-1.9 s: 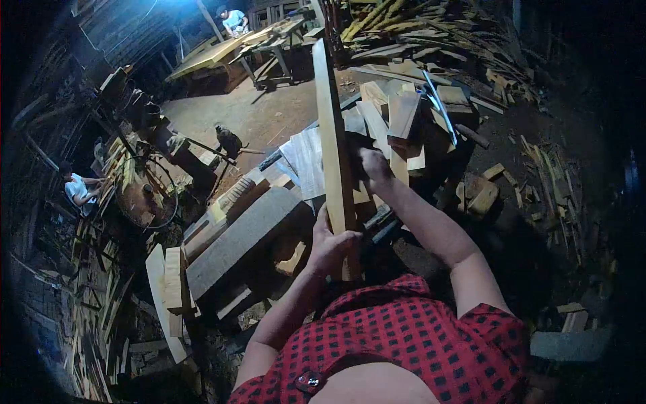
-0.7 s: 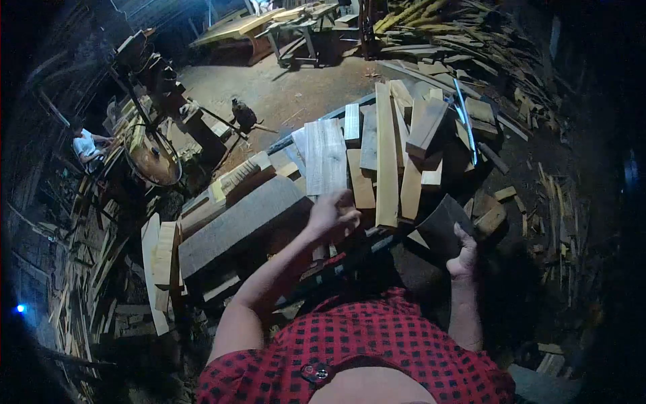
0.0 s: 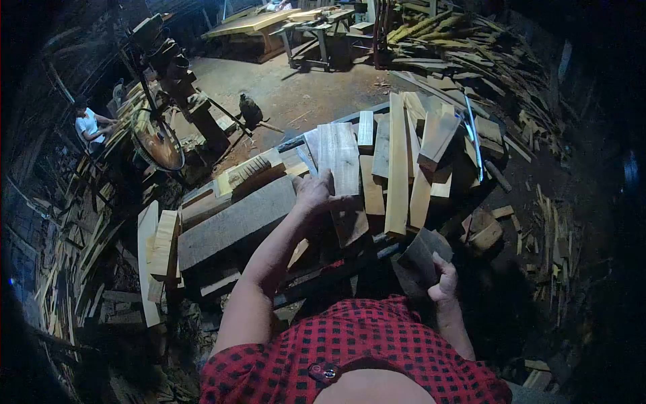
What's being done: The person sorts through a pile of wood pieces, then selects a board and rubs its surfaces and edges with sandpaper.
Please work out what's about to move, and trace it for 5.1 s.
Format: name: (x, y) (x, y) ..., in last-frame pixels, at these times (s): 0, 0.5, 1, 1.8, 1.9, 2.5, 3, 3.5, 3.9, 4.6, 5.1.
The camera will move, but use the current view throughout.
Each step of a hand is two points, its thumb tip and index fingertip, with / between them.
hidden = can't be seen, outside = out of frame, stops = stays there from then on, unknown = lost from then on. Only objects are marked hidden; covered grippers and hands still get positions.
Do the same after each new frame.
dark sandpaper sheet: (422, 261) (396, 258) (381, 275) (394, 267) (395, 257) (293, 197) (342, 169) (318, 163) (263, 201) (298, 200) (279, 199)
wide thin grey board: (338, 160) (336, 159) (337, 158) (312, 168) (304, 182) (293, 187) (294, 195) (284, 197) (298, 194) (293, 195) (306, 191)
left hand: (347, 198)/(323, 173) (336, 200)/(327, 181) (336, 188)/(326, 174) (275, 169)/(280, 170) (260, 179)/(267, 180) (250, 202)/(250, 190) (246, 204)/(249, 194) (245, 206)/(248, 197) (241, 204)/(247, 195) (251, 203)/(250, 195) (256, 203)/(253, 194)
right hand: (437, 253)/(431, 246) (407, 252)/(402, 248) (389, 273)/(384, 270) (402, 266)/(397, 259) (403, 255)/(398, 251) (292, 212)/(284, 193) (322, 176)/(320, 167) (315, 175)/(317, 166) (264, 221)/(257, 208) (305, 218)/(298, 207) (289, 207)/(280, 196)

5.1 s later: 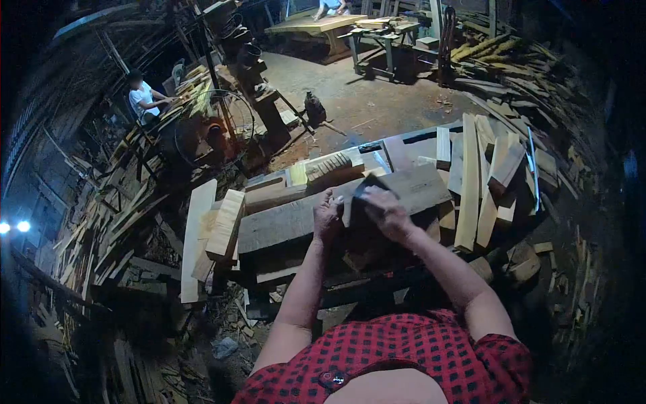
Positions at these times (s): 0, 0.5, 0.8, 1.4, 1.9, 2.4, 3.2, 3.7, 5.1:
dark sandpaper sheet: (367, 197) (368, 197) (447, 189) (484, 203) (501, 182) (376, 207) (412, 170) (401, 205) (524, 239)
wide thin grey board: (394, 194) (399, 194) (385, 196) (402, 192) (400, 191) (403, 198) (393, 201) (393, 203) (425, 163)
left hand: (342, 198)/(339, 188) (342, 198)/(339, 188) (332, 209)/(333, 190) (356, 209)/(369, 197) (342, 184)/(347, 189) (342, 185)/(360, 181) (339, 196)/(355, 194) (334, 205)/(340, 193) (424, 178)/(428, 161)
right hand: (376, 207)/(369, 195) (371, 212)/(365, 201) (439, 201)/(442, 197) (495, 200)/(486, 193) (501, 186)/(495, 182) (376, 220)/(370, 211) (408, 181)/(403, 172) (399, 219)/(395, 209) (541, 244)/(532, 235)

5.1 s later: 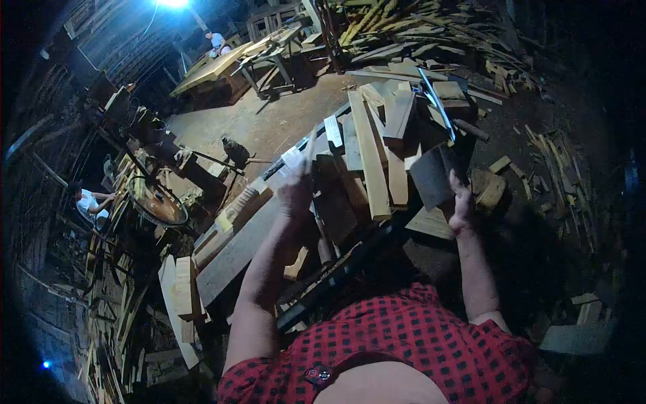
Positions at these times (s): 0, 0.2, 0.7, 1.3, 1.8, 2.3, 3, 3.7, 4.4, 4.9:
dark sandpaper sheet: (434, 177) (454, 181) (440, 187) (441, 200) (459, 214) (461, 219) (412, 201) (267, 224) (310, 189) (288, 204)
short thick pinkish wood block: (397, 117) (397, 117) (397, 117) (397, 117) (400, 113) (367, 121) (293, 206) (299, 207) (286, 220) (279, 220)
left hand: (306, 177)/(301, 161) (331, 187)/(329, 170) (339, 204)/(338, 184) (393, 168)/(381, 141) (406, 139)/(389, 128) (341, 133)/(346, 135) (270, 237)/(263, 220) (268, 240)/(261, 227) stops
right hand: (455, 172)/(443, 168) (468, 181)/(458, 177) (461, 186)/(452, 180) (457, 202)/(452, 195) (467, 217)/(465, 211) (469, 220)/(467, 213) (419, 202)/(414, 197) (277, 237)/(265, 230) (304, 203)/(301, 199) (296, 220)/(288, 213)

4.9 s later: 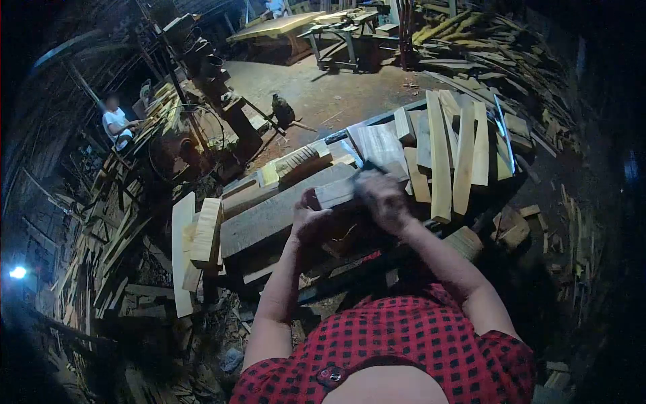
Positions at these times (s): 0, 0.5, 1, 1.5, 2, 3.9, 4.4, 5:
dark sandpaper sheet: (367, 177) (368, 158) (376, 142) (327, 183) (349, 166) (348, 187) (495, 171) (528, 243)
short thick pinkish wood block: (348, 190) (343, 178) (346, 178) (359, 167) (365, 165) (357, 166) (373, 160) (424, 134)
left hand: (335, 207)/(325, 188) (324, 188)/(326, 187) (329, 198)/(326, 189) (335, 192)/(330, 181) (333, 188)/(334, 178) (345, 209)/(342, 201) (350, 175)/(357, 181) (427, 147)/(426, 143)
right hand: (370, 195)/(364, 186) (367, 178)/(362, 163) (374, 152)/(370, 146) (330, 195)/(321, 188) (349, 181)/(344, 169) (353, 202)/(347, 184) (493, 174)/(485, 174) (531, 245)/(530, 241)

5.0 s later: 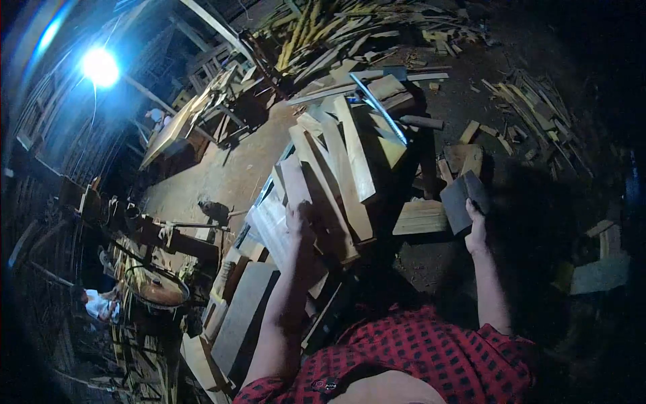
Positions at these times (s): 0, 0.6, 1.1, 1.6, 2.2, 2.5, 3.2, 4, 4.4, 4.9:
dark sandpaper sheet: (464, 201) (425, 210) (448, 215) (445, 214) (329, 217) (224, 305) (282, 191) (290, 182) (233, 289) (276, 202)
long squared wooden beam: (354, 147) (354, 147) (338, 135) (291, 217) (269, 254) (267, 252) (260, 265) (261, 257) (266, 248) (260, 266)
left hand: (299, 201)/(298, 196) (378, 190)/(351, 168) (347, 165)/(351, 168) (268, 292)/(266, 283) (236, 326)/(239, 317) (238, 320)/(232, 310) (232, 308)/(224, 306) (215, 314)/(215, 305) (220, 312)/(219, 303) (235, 328)/(221, 312)
right hand: (467, 203)/(466, 195) (431, 212)/(431, 205) (453, 219)/(453, 211) (448, 215)/(449, 204) (325, 237)/(327, 227) (236, 321)/(218, 316) (279, 206)/(278, 199) (287, 196)/(285, 191) (240, 296)/(238, 294) (274, 211)/(279, 205)

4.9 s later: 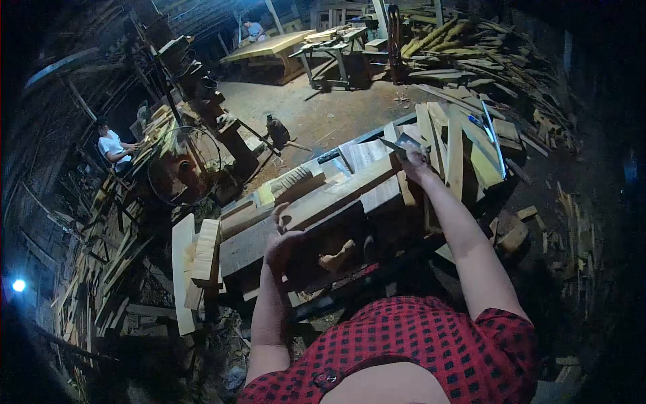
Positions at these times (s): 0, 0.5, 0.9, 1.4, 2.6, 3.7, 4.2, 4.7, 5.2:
dark sandpaper sheet: (402, 147) (324, 184) (369, 153) (311, 213) (385, 157) (462, 154) (504, 237) (500, 255) (496, 270)
long squared wooden beam: (351, 189) (359, 178) (353, 178) (362, 173) (361, 183) (363, 188) (394, 192) (433, 151) (492, 141)
left hand: (296, 229)/(286, 205) (295, 220)/(298, 216) (292, 216)/(295, 215) (293, 214)/(298, 214) (292, 211)/(295, 217) (307, 230)/(303, 224) (355, 261)/(352, 254) (403, 210)/(400, 205) (491, 163)/(492, 169)
right hand: (397, 152)/(399, 151) (329, 196)/(325, 195) (370, 160)/(366, 156) (324, 216)/(316, 206) (382, 170)/(380, 157) (459, 158)/(458, 157) (513, 231)/(508, 227) unknown

